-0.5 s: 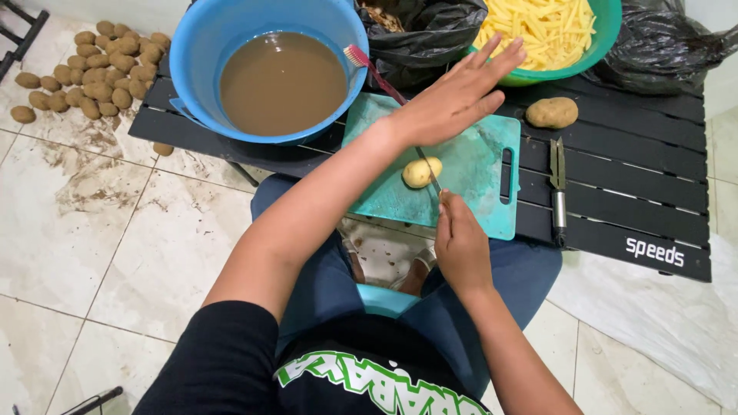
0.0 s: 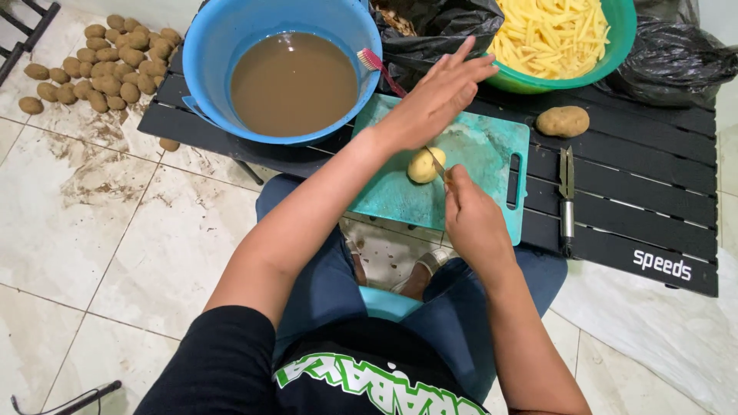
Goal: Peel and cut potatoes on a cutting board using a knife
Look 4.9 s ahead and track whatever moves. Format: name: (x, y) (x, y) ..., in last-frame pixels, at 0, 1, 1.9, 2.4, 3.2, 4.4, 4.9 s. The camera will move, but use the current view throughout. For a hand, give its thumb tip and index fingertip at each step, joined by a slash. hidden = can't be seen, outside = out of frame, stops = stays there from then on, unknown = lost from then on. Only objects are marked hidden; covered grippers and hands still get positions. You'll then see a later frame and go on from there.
left hand: (474, 94)/(502, 69) (502, 104)/(527, 78) (387, 136)/(398, 121) (422, 150)/(437, 118) (428, 173)/(442, 132) (430, 189)/(429, 167) (431, 187)/(436, 169)
right hand: (447, 189)/(451, 188) (443, 206)/(444, 189) (461, 193)/(458, 186) (451, 193)/(447, 179) (446, 199)/(446, 183) (445, 204)/(453, 211) (444, 202)/(451, 210)

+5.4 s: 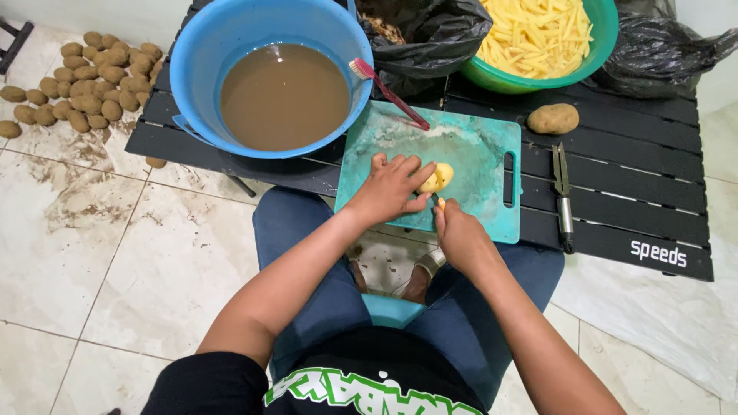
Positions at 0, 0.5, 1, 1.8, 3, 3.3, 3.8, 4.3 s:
knife with orange handle: (437, 198) (452, 229) (467, 230) (454, 210) (448, 214) (475, 202) (469, 227) (448, 196)
peeled potato: (434, 176) (420, 177) (408, 172) (409, 175) (416, 179) stops
potato slice: hidden (448, 183) (460, 198) (482, 187) stops
left hand: (428, 195)/(435, 167) (427, 190)/(425, 157) (411, 189)/(413, 153) (416, 189)/(417, 158) (419, 208)/(415, 164) (421, 211)/(415, 167) (415, 203)/(412, 161) (422, 202)/(412, 162)
right hand: (437, 209)/(444, 215) (460, 253)/(464, 263) (473, 247)/(477, 260) (466, 226)/(450, 234) (455, 239)/(452, 230) (477, 226)/(480, 217) (478, 249)/(479, 240) (456, 218)/(452, 201)

